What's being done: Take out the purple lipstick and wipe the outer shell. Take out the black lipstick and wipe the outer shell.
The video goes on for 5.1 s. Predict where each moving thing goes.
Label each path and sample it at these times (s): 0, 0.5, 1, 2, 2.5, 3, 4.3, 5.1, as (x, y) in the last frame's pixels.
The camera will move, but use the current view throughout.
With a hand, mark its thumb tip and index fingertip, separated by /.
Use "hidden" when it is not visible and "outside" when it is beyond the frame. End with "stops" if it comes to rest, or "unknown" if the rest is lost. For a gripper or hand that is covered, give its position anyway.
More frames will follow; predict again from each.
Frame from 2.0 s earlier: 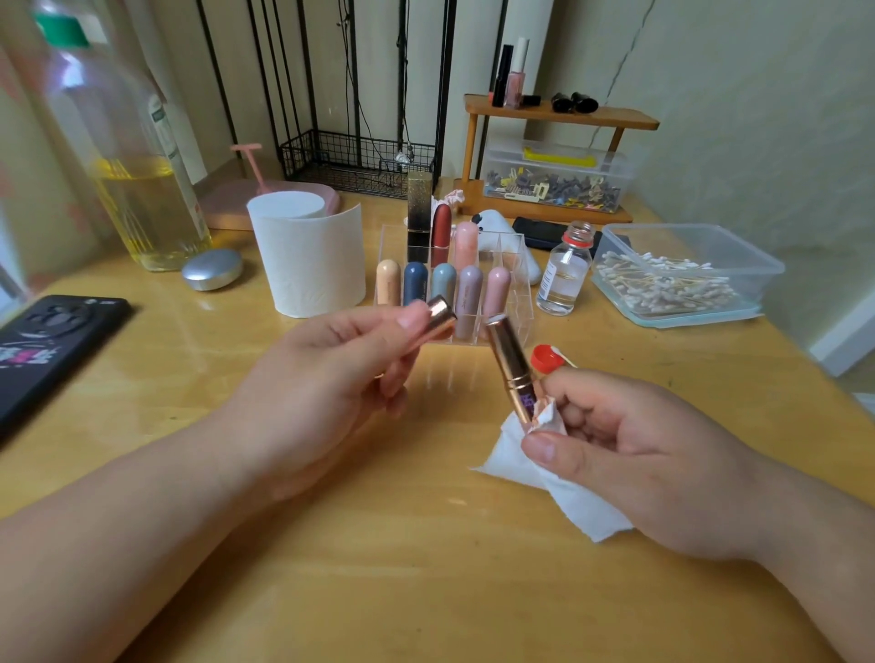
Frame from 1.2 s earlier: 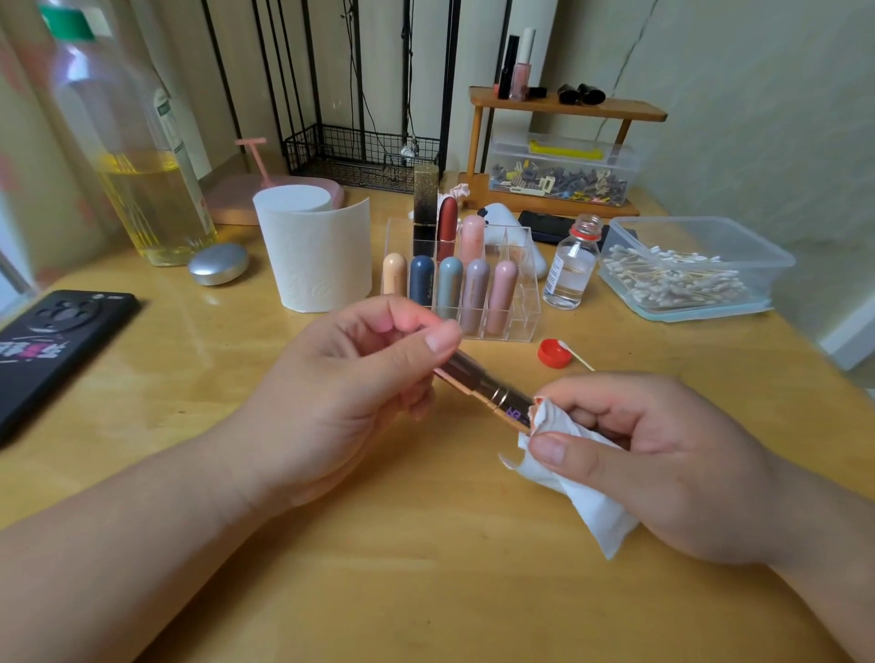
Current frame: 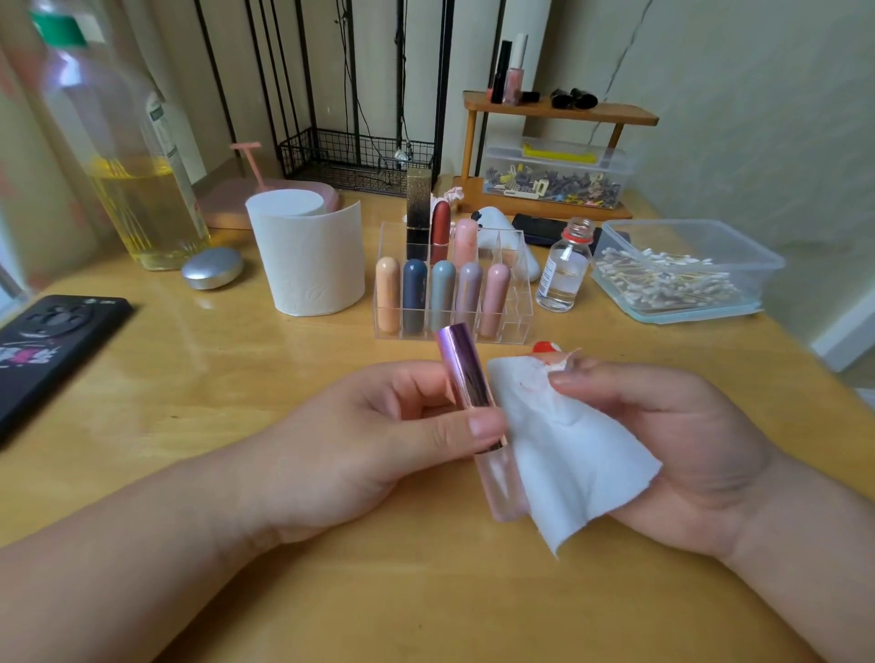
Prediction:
purple lipstick cap: (465, 369) (456, 358) (473, 388) (543, 158) (521, 198) hidden hidden (519, 199)
purple lipstick body with frosted base: (500, 478) (486, 463) (479, 503) (520, 221) (509, 256) hidden hidden (508, 250)
white stained tissue: (567, 448) (517, 485) (489, 538) (456, 421) (431, 417) (410, 416) (420, 423) (481, 504)
black glitter lipstick cap: (418, 200) (418, 200) (418, 200) (418, 200) (418, 200) (418, 200) (441, 118) (494, 394)
black and gold lipstick body: (417, 243) (417, 243) (417, 243) (417, 243) (417, 243) (417, 243) (424, 183) (465, 437)
left hand: (482, 418)/(510, 414) (491, 408)/(479, 429) (524, 440)/(472, 456) (414, 370)/(443, 361) (403, 358)/(407, 357) (393, 343)/(407, 340) (418, 350)/(423, 349) (495, 447)/(477, 418)
right hand: (533, 379)/(478, 354) (518, 440)/(495, 386) (477, 477)/(474, 329) (522, 179)/(542, 128) (509, 188)/(520, 169) (407, 195)/(414, 125) (447, 123)/(444, 37) (492, 413)/(488, 350)

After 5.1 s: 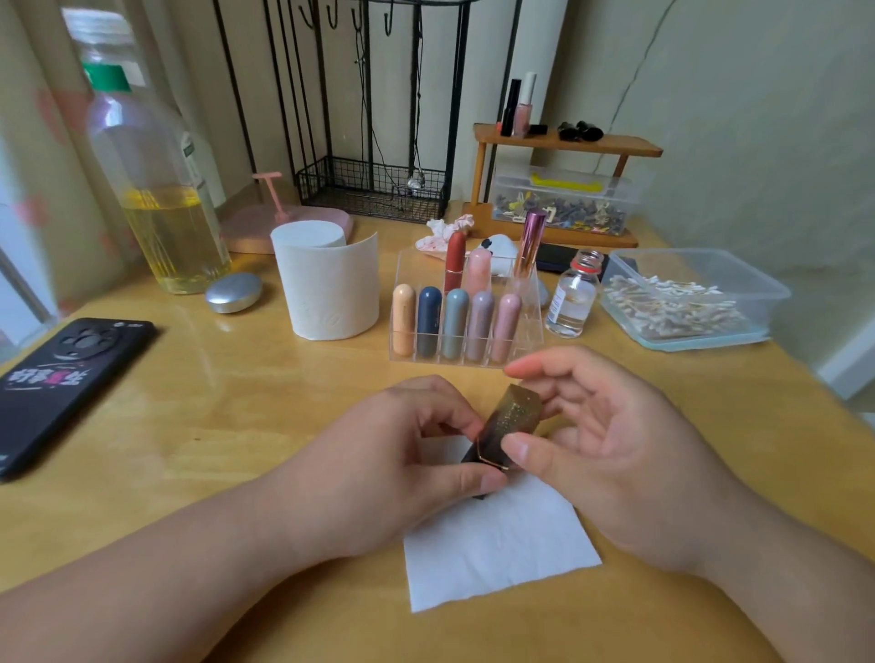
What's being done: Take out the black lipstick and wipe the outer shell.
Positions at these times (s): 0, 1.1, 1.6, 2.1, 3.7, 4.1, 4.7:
black glitter lipstick cap: (509, 424) (543, 396) (482, 391) (458, 391) hidden hidden hidden
black and gold lipstick body: (480, 465) (492, 477) (492, 484) (491, 483) hidden (535, 379) (535, 379)
left hand: (510, 476)/(492, 446) (501, 520)/(494, 459) (499, 419)/(494, 383) (479, 415)/(464, 391) unknown
right hand: (507, 443)/(503, 381) (543, 402)/(570, 397) (506, 423)/(527, 391) (475, 528)/(509, 498) unknown

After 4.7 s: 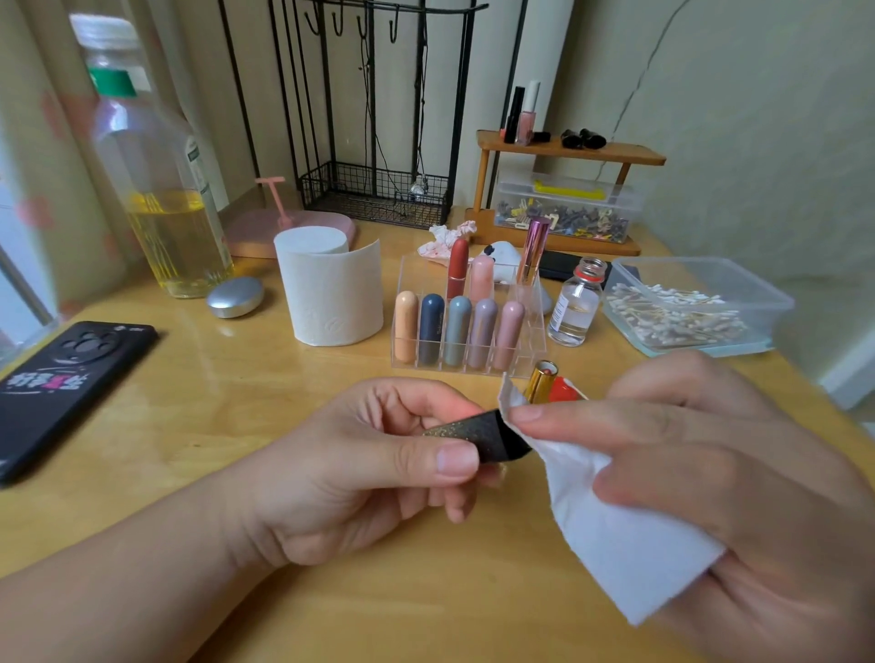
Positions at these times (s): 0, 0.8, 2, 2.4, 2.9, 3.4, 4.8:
white stained tissue: hidden hidden hidden (568, 481) (589, 431) (564, 472) (580, 447)
black glitter lipstick cap: hidden hidden hidden (480, 425) (492, 435) (482, 423) (475, 456)

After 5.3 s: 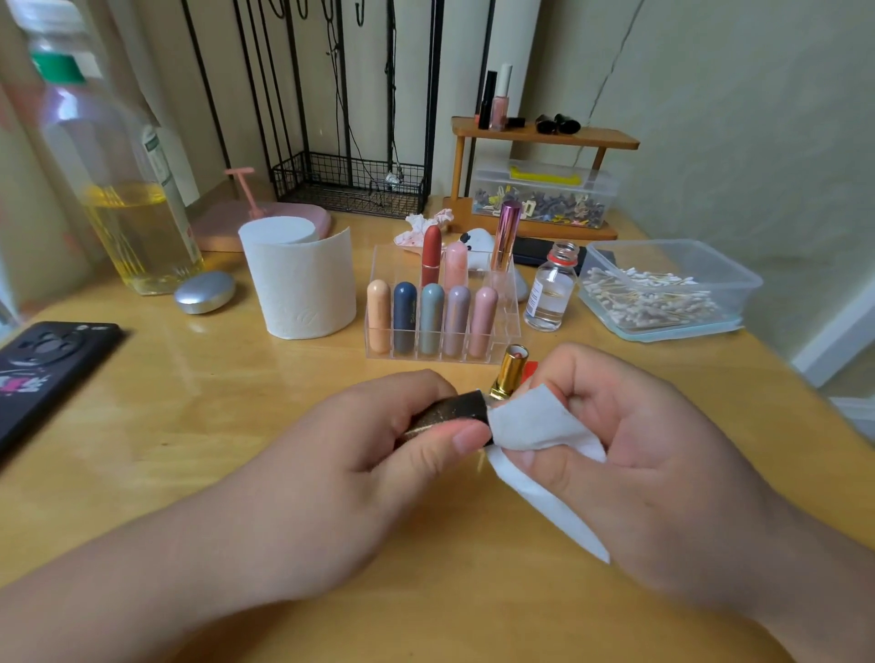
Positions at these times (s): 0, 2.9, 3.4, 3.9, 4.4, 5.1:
white stained tissue: (540, 435) (570, 464) (450, 560) (465, 579) stops
black glitter lipstick cap: (447, 417) (450, 426) (404, 482) (487, 487) (496, 521) (487, 525)
left hand: (478, 428)/(457, 454) (448, 435)/(491, 435) (403, 495)/(395, 515) (492, 520)/(500, 499) (484, 553)/(497, 521) (482, 538)/(506, 494)
right hand: (514, 442)/(537, 441) (546, 410)/(484, 371) (515, 555)/(526, 565) (515, 529)/(539, 554) (573, 394)/(600, 382) (567, 367)/(572, 378)

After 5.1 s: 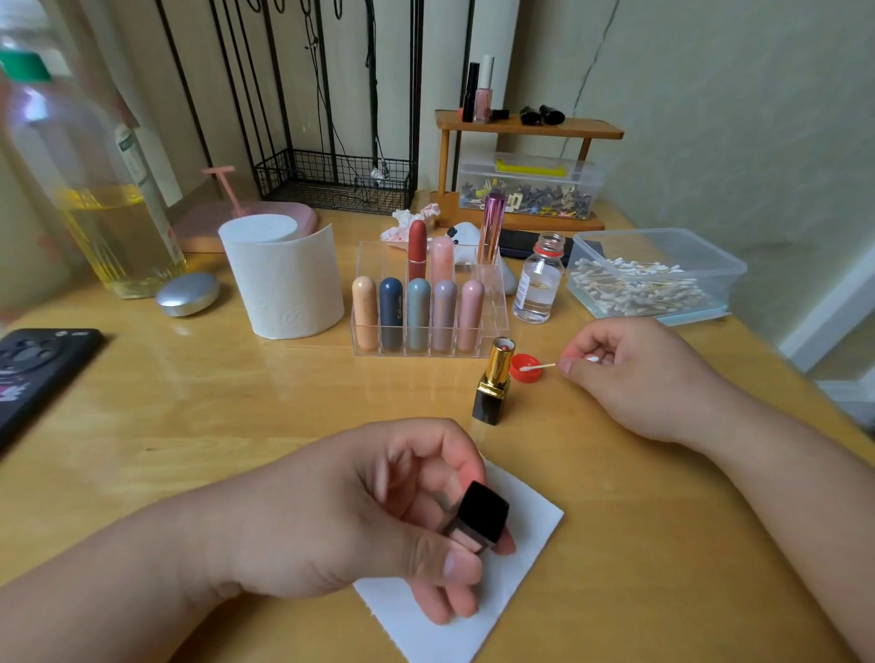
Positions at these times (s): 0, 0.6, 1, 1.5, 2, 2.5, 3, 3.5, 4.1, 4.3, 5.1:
black glitter lipstick cap: (476, 518) (478, 495) (466, 492) (468, 466) (462, 447) (460, 444) (461, 445) (456, 430) (466, 446) (459, 441) (451, 450)
cotton swab: (559, 364) (556, 363) (559, 337) (562, 342) (566, 410) (546, 403) (550, 427) (545, 411) (545, 394) (548, 384) (531, 418)
left hand: (472, 531)/(494, 487) (477, 535)/(494, 491) (462, 541)/(484, 481) (465, 511)/(488, 462) (465, 480)/(489, 443) (463, 473)/(489, 444) (463, 471)/(486, 441) (458, 446)/(488, 446) (462, 449)/(475, 492) (455, 436)/(492, 480) (449, 426)/(486, 496)
right hand: (556, 358)/(561, 369) (546, 360)/(558, 369) (564, 334)/(557, 332) (563, 328)/(587, 346) (582, 392)/(605, 396) (552, 380)/(571, 393) (554, 406)/(576, 409) (553, 387)/(576, 397) (545, 373)/(566, 383) (561, 365)/(584, 375) (538, 419)/(552, 413)

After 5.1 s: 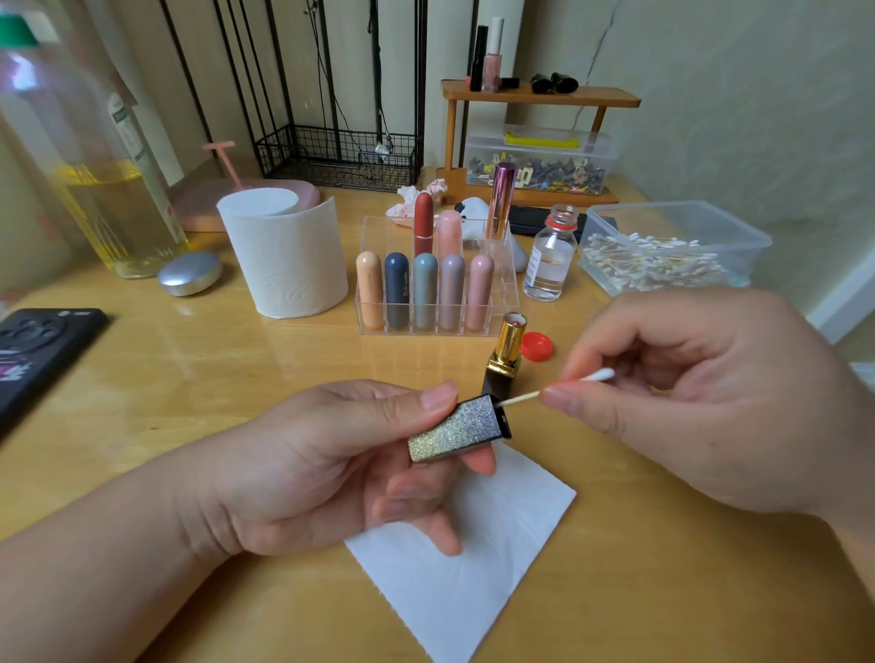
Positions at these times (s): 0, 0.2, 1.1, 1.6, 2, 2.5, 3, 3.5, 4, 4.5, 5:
black glitter lipstick cap: (459, 428) (459, 428) (469, 426) (473, 430) (472, 430) (474, 435) (470, 425) (472, 442) (472, 444) (464, 438) (464, 445)
cotton swab: (547, 392) (545, 405) (542, 414) (545, 405) (550, 444) (543, 414) (551, 436) (546, 421) (544, 453) (532, 417) (539, 455)
left hand: (458, 404)/(496, 476) (463, 406)/(495, 470) (470, 447)/(497, 417) (464, 425)/(497, 417) (470, 447)/(504, 433) (472, 456)/(505, 417) (469, 436)/(495, 412) (466, 475)/(496, 420) (469, 462)/(468, 430) (464, 458)/(461, 422) (464, 457)/(464, 424)
right hand: (553, 395)/(567, 389) (552, 414)/(550, 424) (547, 421)/(554, 441) (550, 415)/(560, 440) (554, 450)/(571, 466) (545, 422)/(557, 449) (554, 439)/(580, 465) (551, 432)/(569, 458) (548, 458)/(580, 482) (536, 416)/(568, 452) (527, 433)/(552, 476)

